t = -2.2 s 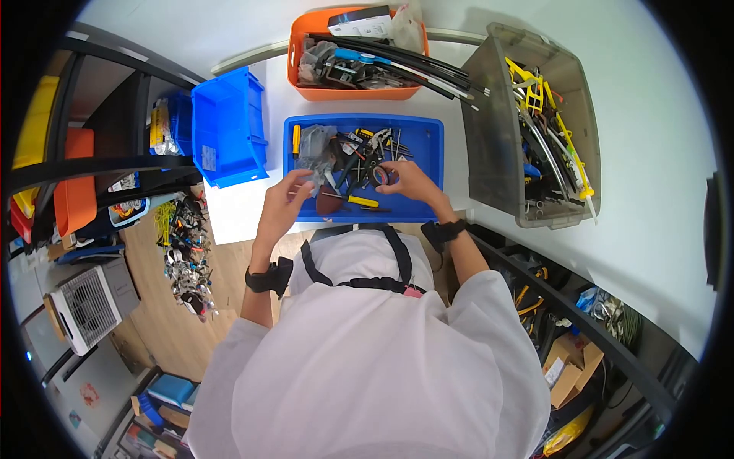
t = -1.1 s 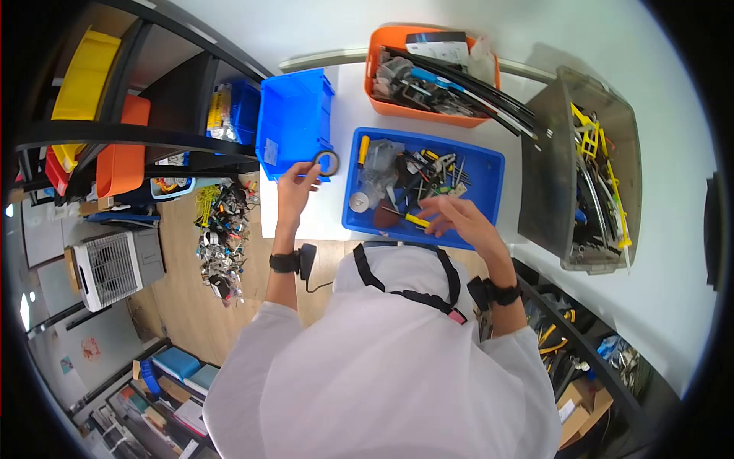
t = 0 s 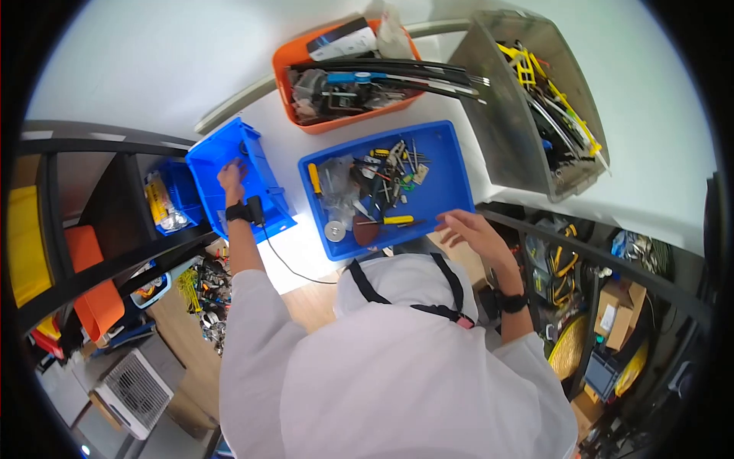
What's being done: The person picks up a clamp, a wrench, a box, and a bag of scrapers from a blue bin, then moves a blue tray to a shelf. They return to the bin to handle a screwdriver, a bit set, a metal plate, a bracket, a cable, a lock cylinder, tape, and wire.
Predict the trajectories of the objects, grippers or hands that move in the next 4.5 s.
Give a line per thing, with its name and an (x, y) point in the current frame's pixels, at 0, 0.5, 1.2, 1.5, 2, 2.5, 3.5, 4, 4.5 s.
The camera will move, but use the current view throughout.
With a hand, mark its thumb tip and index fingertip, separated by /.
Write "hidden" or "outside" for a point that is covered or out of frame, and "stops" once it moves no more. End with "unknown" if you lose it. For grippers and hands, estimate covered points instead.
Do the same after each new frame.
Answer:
yellow-handled screwdriver: (391, 220) (391, 220) (391, 220) (391, 220) (390, 219) (399, 210) (397, 211) (574, 157) (591, 168)
left hand: (236, 157)/(237, 157) (322, 220)/(317, 215) (365, 232)/(349, 232) (366, 233)/(350, 232) (365, 235)/(353, 238) (366, 221)/(356, 217) (371, 218)/(376, 207) (414, 220)/(402, 195) (418, 205)/(410, 190)
right hand: (449, 217)/(439, 221) (450, 205)/(443, 206) (460, 211)/(451, 210) (459, 211)/(453, 209) (403, 222)/(403, 210) (416, 214)/(411, 213) (443, 233)/(422, 216) (581, 178)/(577, 172) (593, 167)/(598, 167)

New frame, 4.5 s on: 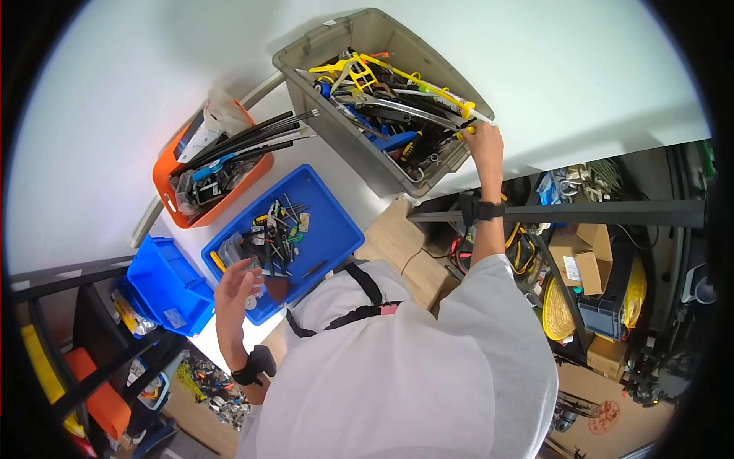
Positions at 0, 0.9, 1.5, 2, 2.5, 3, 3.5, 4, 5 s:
yellow-handled screwdriver: (463, 133) (426, 155) stops
silver metal bit: hidden hidden hidden hidden (280, 249) (259, 281) (243, 300) (227, 268) hidden
left hand: (249, 273)/(249, 260) (234, 281)/(232, 275) (238, 331)/(236, 326) (243, 318)/(241, 314) (248, 326)/(246, 322) (241, 301)/(235, 290) (240, 313)/(233, 305) (228, 294)/(215, 280) (245, 304)/(239, 299)
right hand: (463, 132)/(471, 128) (319, 193)/(317, 179) (277, 210)/(274, 200) (276, 265)/(289, 268) (280, 254)/(293, 255) (267, 278)/(273, 270) (253, 297)/(255, 286) (238, 260)/(240, 250) (255, 198)/(260, 189)

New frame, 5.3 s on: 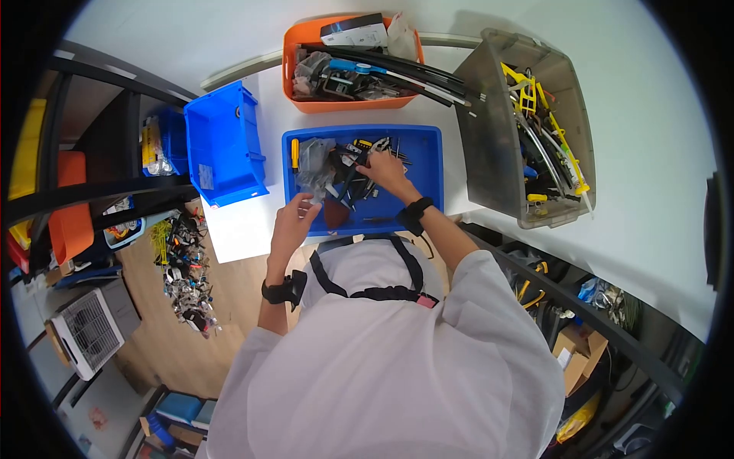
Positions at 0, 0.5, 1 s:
thin reddish rod: hidden (359, 165) (354, 187)
left hand: (318, 207)/(312, 198) (318, 210)/(312, 202) (328, 190)/(331, 182)
right hand: (360, 169)/(371, 169) (366, 169)/(371, 168) (383, 189)/(381, 181)

